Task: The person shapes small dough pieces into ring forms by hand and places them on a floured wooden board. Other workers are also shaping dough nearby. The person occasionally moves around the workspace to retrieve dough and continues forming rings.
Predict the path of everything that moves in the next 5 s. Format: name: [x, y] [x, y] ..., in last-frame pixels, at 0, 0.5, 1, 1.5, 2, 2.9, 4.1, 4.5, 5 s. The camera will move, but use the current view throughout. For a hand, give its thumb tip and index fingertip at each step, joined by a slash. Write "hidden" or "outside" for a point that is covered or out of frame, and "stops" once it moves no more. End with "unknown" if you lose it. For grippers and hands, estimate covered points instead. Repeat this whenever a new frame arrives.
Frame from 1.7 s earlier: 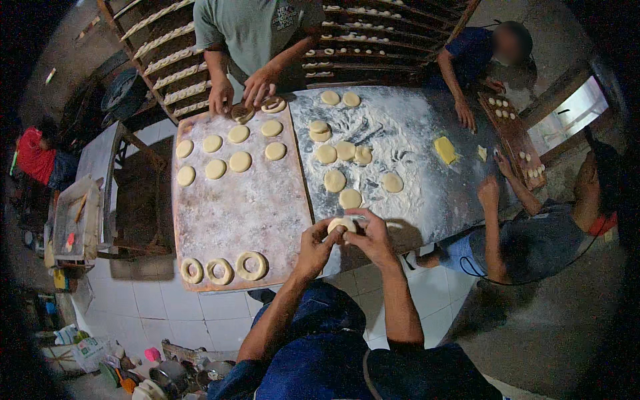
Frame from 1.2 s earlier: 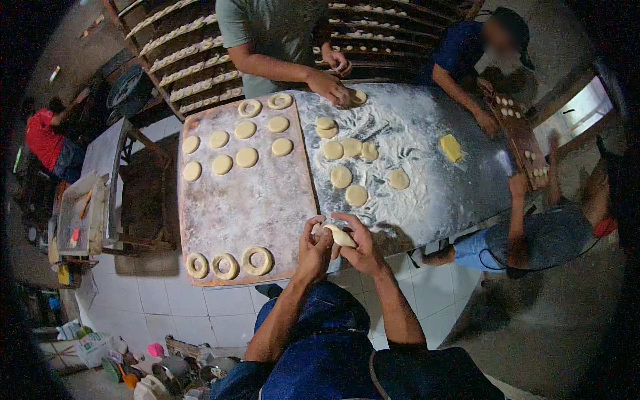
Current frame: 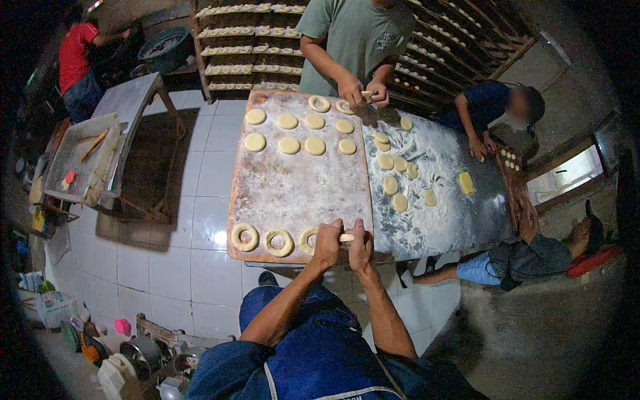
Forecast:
pale dough piece: [346, 238] [329, 248] [337, 248] [365, 250] [350, 243] [358, 241] stops
pale dough piece: [400, 203] [400, 203] [400, 203] [400, 203] [400, 203] [384, 216] [353, 225] [339, 230] [328, 236]
left hand: [340, 223]/[338, 233] [317, 228]/[321, 242] [335, 234]/[333, 242] [353, 227]/[349, 236] [334, 237]/[334, 229] [389, 218]/[385, 218] [341, 211]/[343, 221] [323, 208]/[332, 223] [314, 215]/[321, 226]
right hand: [361, 221]/[345, 241] [343, 231]/[325, 245] [348, 235]/[339, 245] [378, 245]/[371, 246] [394, 232]/[404, 221] [393, 219]/[400, 207] [369, 208]/[352, 228] [362, 212]/[338, 228] [345, 219]/[328, 235]

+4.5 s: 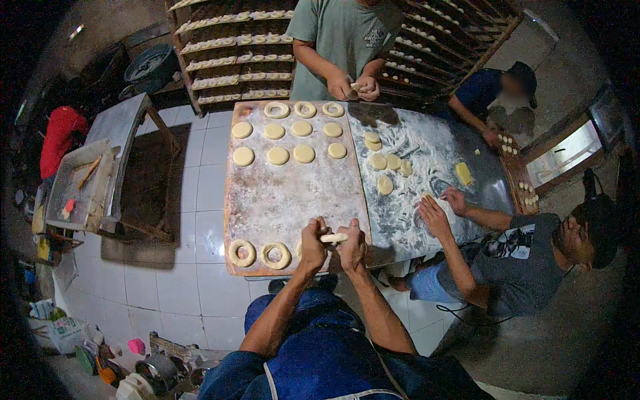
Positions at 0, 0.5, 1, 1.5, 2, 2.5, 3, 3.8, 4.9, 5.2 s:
pale dough piece: [333, 238] [322, 245] [332, 251] [352, 235] [359, 231] [347, 216] stops
pale dough piece: [384, 185] [384, 185] [384, 185] [384, 185] [384, 185] [383, 184] [354, 205] [310, 239] [316, 242] [316, 240]
left hand: [313, 218]/[325, 232] [305, 225]/[314, 235] [324, 231]/[326, 241] [336, 216]/[342, 229] [346, 212]/[354, 225] [336, 209]/[330, 205] [342, 210]/[340, 206] [299, 234]/[299, 229] [294, 222]/[305, 236] [303, 220]/[309, 233]
right hand: [353, 218]/[331, 235] [336, 227]/[322, 244] [339, 234]/[335, 250] [361, 223]/[355, 243] [367, 221]/[359, 229] [375, 190]/[389, 182] [357, 207]/[363, 196] [323, 226]/[315, 231] [325, 228]/[315, 240] [321, 228]/[320, 243]

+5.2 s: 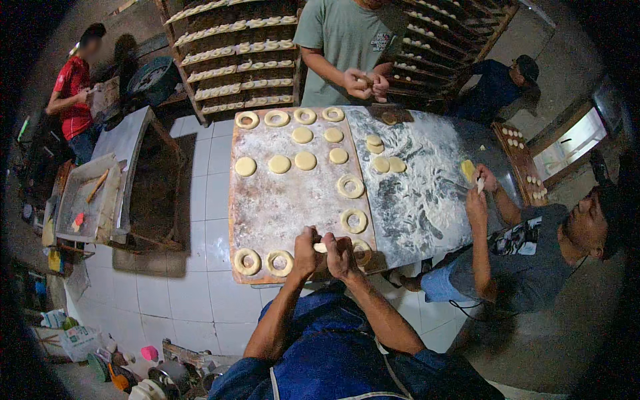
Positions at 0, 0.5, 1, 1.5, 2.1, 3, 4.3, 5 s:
pale dough piece: [320, 247] [313, 222] stops
pale dough piece: [380, 164] [380, 164] [381, 166] [329, 204] [280, 241] hidden [281, 258] [284, 233]
left hand: [307, 227]/[314, 240] [294, 212]/[290, 215] [310, 218]/[304, 214] [323, 209]/[324, 206] [280, 241]/[270, 223] [279, 227]/[280, 228] [261, 242]/[274, 254] [257, 219]/[255, 222]
right hand: [324, 234]/[325, 250] [328, 212]/[337, 198] [382, 167]/[386, 159] [335, 209]/[342, 197] [291, 247]/[281, 216] [302, 195]/[303, 191] [288, 252]/[286, 252] [293, 233]/[304, 208]

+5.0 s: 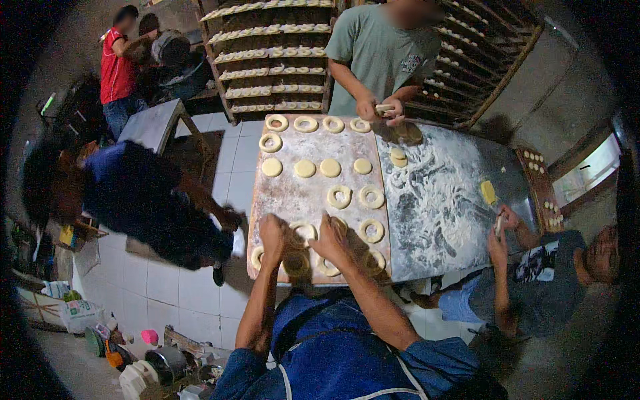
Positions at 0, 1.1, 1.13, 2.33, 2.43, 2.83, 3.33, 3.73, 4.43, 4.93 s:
pale dough piece: [398, 154] [414, 170] [412, 175] [284, 265] [275, 257] [276, 256] [274, 260] [270, 264] [273, 262] [265, 254]
left hand: [277, 220]/[275, 223] [317, 237]/[312, 233] [323, 236]/[318, 232] [282, 269]/[275, 247] [272, 264]/[266, 249] [259, 245]/[271, 252] [267, 245]/[271, 256] [247, 250]/[262, 256] [257, 245]/[270, 255] [244, 238]/[260, 247]
right hand: [311, 237]/[324, 213] [412, 172]/[410, 168] [413, 177]/[411, 171] [294, 251]/[286, 242] [297, 239]/[287, 246] [280, 245]/[282, 237] [271, 257]/[275, 245] [271, 251]/[273, 258] [269, 261]/[280, 261] [264, 253]/[262, 240]

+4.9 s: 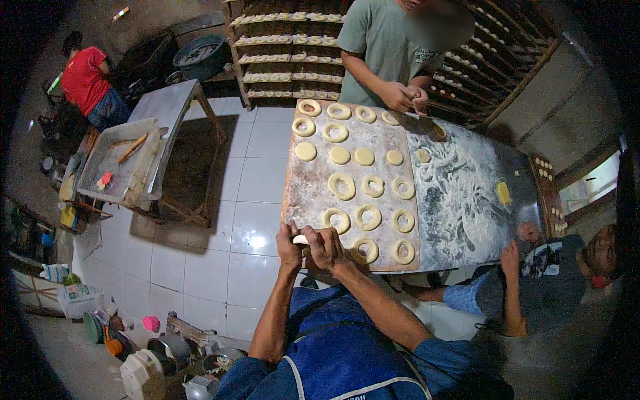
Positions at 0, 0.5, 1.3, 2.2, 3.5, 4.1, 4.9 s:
pale dough piece: [301, 239] [297, 216] stops
pale dough piece: [423, 155] [423, 155] [423, 157] [383, 225] [354, 237] [338, 237] [316, 211]
left hand: [279, 221]/[294, 231] [277, 201]/[275, 202] [305, 210]/[300, 203] [382, 228]/[378, 218] [342, 222]/[345, 236] [327, 220]/[332, 230] [312, 197]/[310, 208]
right hand: [303, 237]/[300, 224] [322, 226]/[333, 201] [421, 157]/[426, 156] [382, 234]/[392, 207] [359, 224]/[352, 239] [337, 226]/[337, 234] [321, 197]/[323, 217]

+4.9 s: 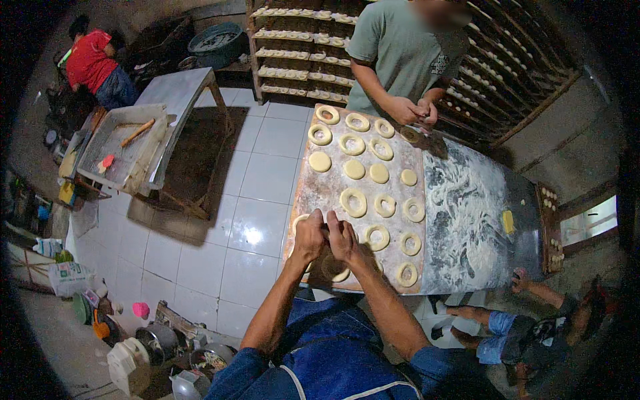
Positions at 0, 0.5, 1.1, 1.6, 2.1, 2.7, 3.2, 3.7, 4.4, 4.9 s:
pale dough piece: [325, 229] [312, 194] stops
pale dough piece: [320, 161] [320, 161] [388, 190] [440, 215] [456, 247] [429, 256] [403, 251] [380, 252] [339, 230] [315, 171]
pale dough disc: [354, 169] [354, 169] [360, 157] [457, 240] [454, 223] stops
left hand: [323, 215]/[318, 225] [296, 187]/[292, 183] [343, 156]/[334, 150] [433, 216]/[432, 203] [456, 248]/[451, 248] [427, 262]/[429, 241] [383, 236]/[391, 241] [374, 238]/[373, 247] [321, 214]/[333, 225] [295, 161]/[305, 172]
right hand: [331, 214]/[330, 233] [344, 190]/[358, 178] [360, 164]/[362, 158] [454, 241]/[458, 237] [451, 253]/[455, 249] [435, 244]/[425, 236] [419, 235]/[400, 243] [390, 236]/[375, 246] [347, 215]/[347, 227] [321, 166]/[322, 175]

